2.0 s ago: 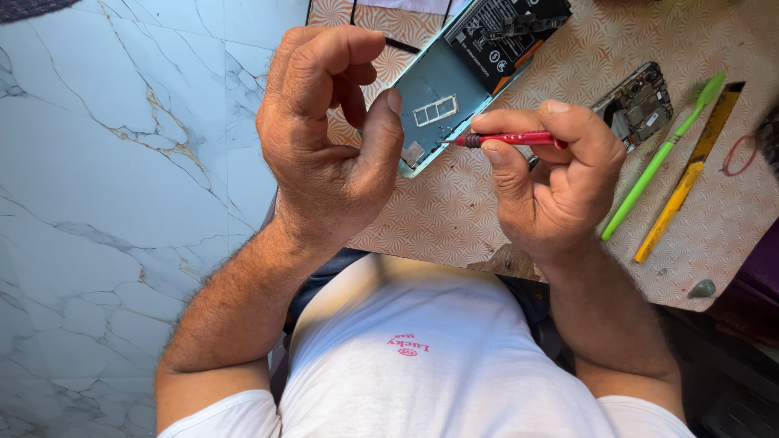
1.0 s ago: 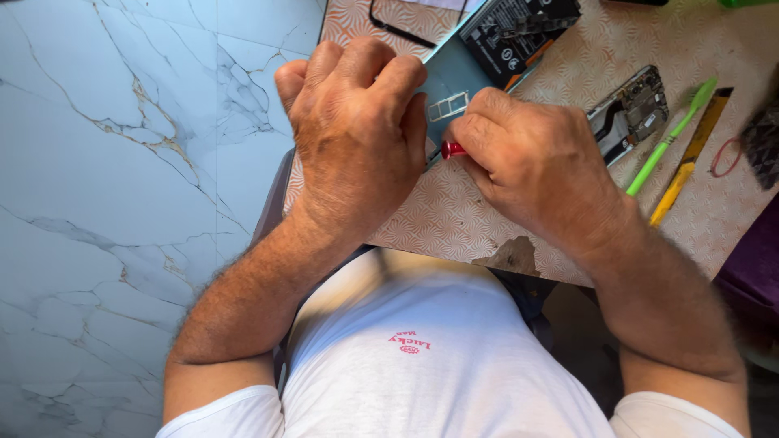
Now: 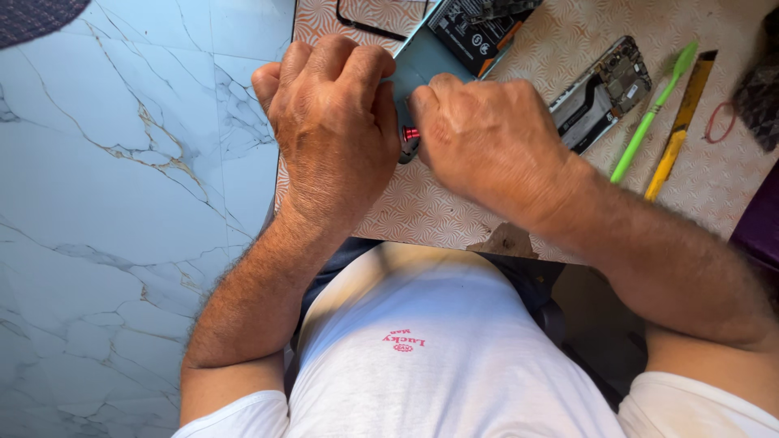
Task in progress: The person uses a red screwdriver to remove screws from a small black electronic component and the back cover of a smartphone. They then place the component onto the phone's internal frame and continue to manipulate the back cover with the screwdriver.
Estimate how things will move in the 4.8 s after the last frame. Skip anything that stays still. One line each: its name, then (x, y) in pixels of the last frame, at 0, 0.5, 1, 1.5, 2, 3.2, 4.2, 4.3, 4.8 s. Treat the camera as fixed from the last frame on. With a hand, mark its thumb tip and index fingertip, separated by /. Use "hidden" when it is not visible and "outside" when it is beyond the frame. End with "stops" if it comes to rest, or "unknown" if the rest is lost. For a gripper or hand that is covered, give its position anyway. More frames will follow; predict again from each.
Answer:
red screwdriver: (410, 134) (558, 65) (468, 135) (543, 98) (520, 103) (536, 97) (502, 113) (498, 112) (513, 107)
right hand: (430, 120)/(439, 114) (516, 89)/(499, 105) (459, 130)/(450, 103) (543, 104)/(591, 69) (516, 107)/(556, 78) (536, 94)/(577, 72) (500, 108)/(539, 80) (499, 108)/(534, 84) (508, 101)/(549, 78)

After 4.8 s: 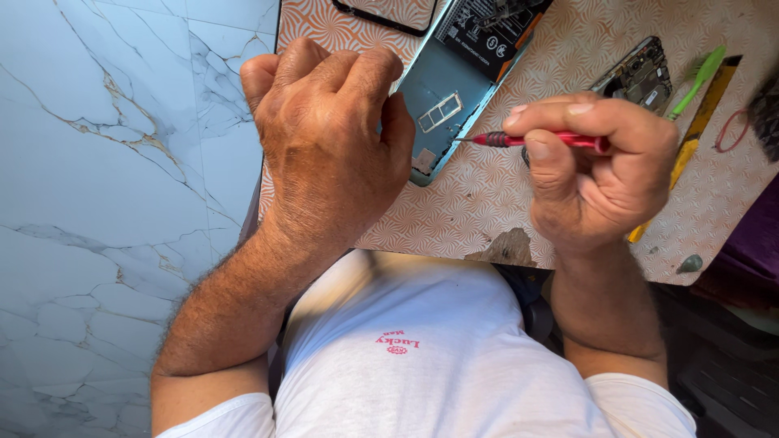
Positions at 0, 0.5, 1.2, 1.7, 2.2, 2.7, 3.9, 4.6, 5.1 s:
red screwdriver: (538, 141) (530, 139) (544, 141) (529, 138) (565, 141) (486, 150) (450, 165) (607, 188) (627, 187)
left hand: (381, 99)/(388, 94) (380, 95)/(389, 93) (379, 93)/(387, 94) (377, 93)/(386, 96) (380, 94)/(387, 94) (378, 97)/(385, 97) (385, 96)/(392, 93) (590, 197)/(605, 180) (590, 183)/(600, 169)
right hand: (533, 134)/(583, 114) (527, 131)/(568, 112) (544, 133)/(596, 112) (532, 130)/(577, 110) (583, 148)/(630, 98) (470, 153)/(470, 134) (452, 159)/(464, 143) (586, 197)/(554, 196) (605, 185)/(576, 187)

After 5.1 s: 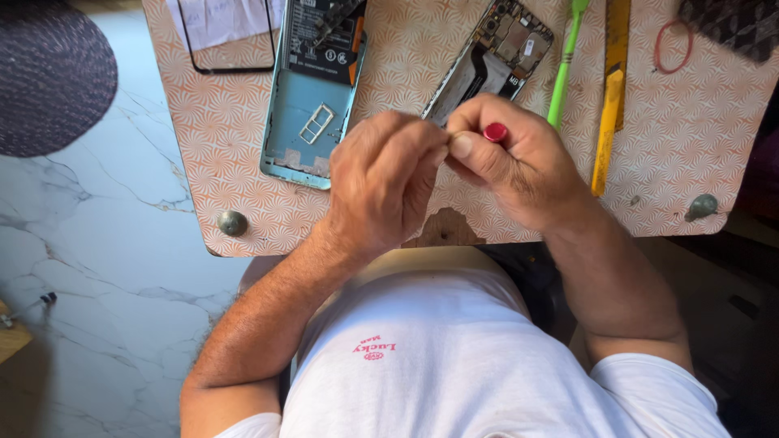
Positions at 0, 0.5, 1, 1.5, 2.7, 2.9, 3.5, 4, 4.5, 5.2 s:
red screwdriver: (494, 133) (477, 201) (476, 202) (544, 199) (505, 230) (506, 230) (495, 206) (508, 191) (522, 189) (557, 179)
phone internal frame with circuit board: (489, 68) (487, 86) (473, 100) (474, 101) (475, 123) (475, 120) (474, 111) (468, 110) (470, 116) (474, 124)
left hand: (443, 143)/(433, 128) (466, 153)/(431, 95) (444, 102)/(426, 85) (444, 101)/(437, 104) (442, 202)/(450, 103) (438, 204)/(448, 108) (444, 193)/(447, 101) (452, 185)/(461, 100) (454, 188)/(461, 101) (441, 195)/(471, 105)
right hand: (461, 139)/(451, 150) (479, 190)/(486, 177) (475, 200)/(491, 184) (520, 181)/(534, 182) (478, 193)/(488, 196) (480, 193)/(489, 192) (469, 179)/(482, 176) (461, 187)/(471, 173) (479, 183)/(476, 171) (514, 188)/(504, 183)

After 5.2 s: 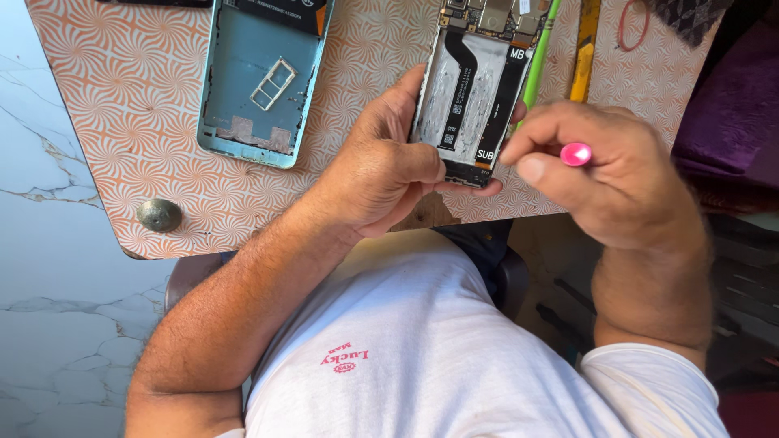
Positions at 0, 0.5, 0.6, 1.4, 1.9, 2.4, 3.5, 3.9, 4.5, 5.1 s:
red screwdriver: (575, 155) (589, 147) (596, 149) (625, 135) (640, 128) (611, 185) (539, 161) (541, 162) (547, 148) (497, 141)
phone internal frame with circuit board: (475, 88) (485, 94) (490, 94) (467, 76) (461, 71) (458, 68) (441, 57) (442, 57) (484, 55) (491, 72)
left hand: (440, 170)/(477, 64) (437, 179)/(481, 67) (437, 180)/(482, 69) (434, 175)/(479, 66) (431, 172)/(479, 60) (429, 169)/(474, 54) (429, 162)/(454, 45) (431, 161)/(455, 50) (443, 85)/(432, 47) (437, 88)/(427, 20)
right hand: (525, 164)/(511, 158) (543, 163)/(524, 162) (545, 164)/(527, 163) (701, 133)/(635, 132) (766, 118)/(660, 128) (628, 216)/(656, 170) (540, 188)/(569, 145) (518, 172)/(539, 140) (544, 148)/(577, 117) (494, 144)/(525, 123)

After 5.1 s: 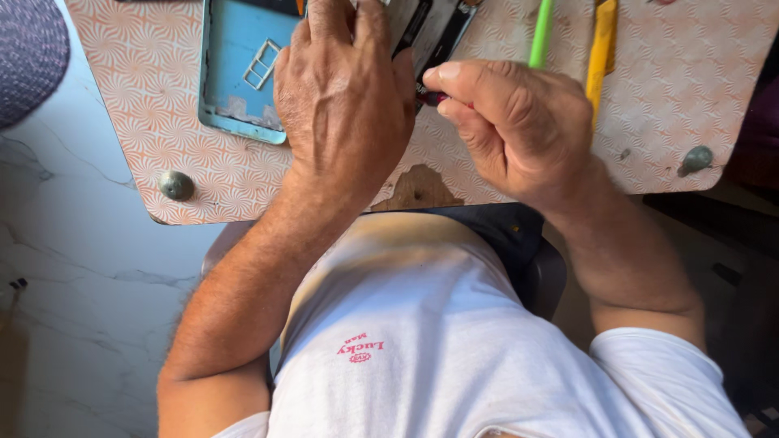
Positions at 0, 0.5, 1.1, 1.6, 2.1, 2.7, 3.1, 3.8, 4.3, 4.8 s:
red screwdriver: (435, 99) (414, 87) (407, 78) (408, 82) (433, 76) (418, 85) (403, 86) (247, 47) (262, 109) (249, 119)
phone internal frame with circuit board: (432, 30) (414, 21) (415, 7) (421, 5) (422, 11) (405, 10) (401, 6) outside stops
left hand: (400, 58)/outside (398, 125)/(360, 49) (396, 116)/(359, 45) (394, 110)/(358, 52) (403, 111)/(365, 60) (411, 108)/(370, 90) (412, 111)/(371, 83) (124, 107)/(101, 87) (162, 110)/(116, 82) (169, 107)/(128, 74)
right hand: (438, 104)/(453, 75) (415, 110)/(423, 73) (420, 103)/(425, 66) (423, 99)/(427, 74) (432, 80)/(428, 37) (428, 100)/(424, 74) (415, 89)/(433, 56) (255, 68)/outside (244, 96)/(236, 83) (265, 94)/(265, 89)

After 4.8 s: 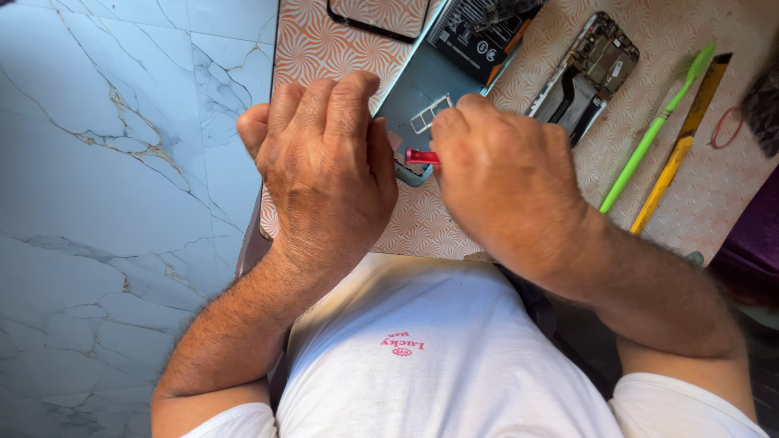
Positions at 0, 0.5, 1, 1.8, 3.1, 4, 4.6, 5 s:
red screwdriver: (421, 157) (449, 155) (534, 191) (518, 187) (532, 175) (600, 162) (595, 159) (594, 153)
left hand: (366, 125)/(370, 91) (364, 125)/(371, 91) (470, 206)/(479, 183) (488, 214)/(493, 159) (488, 204)/(494, 160) (483, 210)/(503, 158) (494, 228)/(507, 158) (495, 227)/(508, 157)
right hand: (450, 142)/(457, 140) (454, 146)/(472, 136) (508, 169)/(531, 167) (494, 156)/(519, 153) (505, 156)/(518, 147) (569, 154)/(564, 144) (587, 173)/(633, 139) (579, 160)/(615, 136)

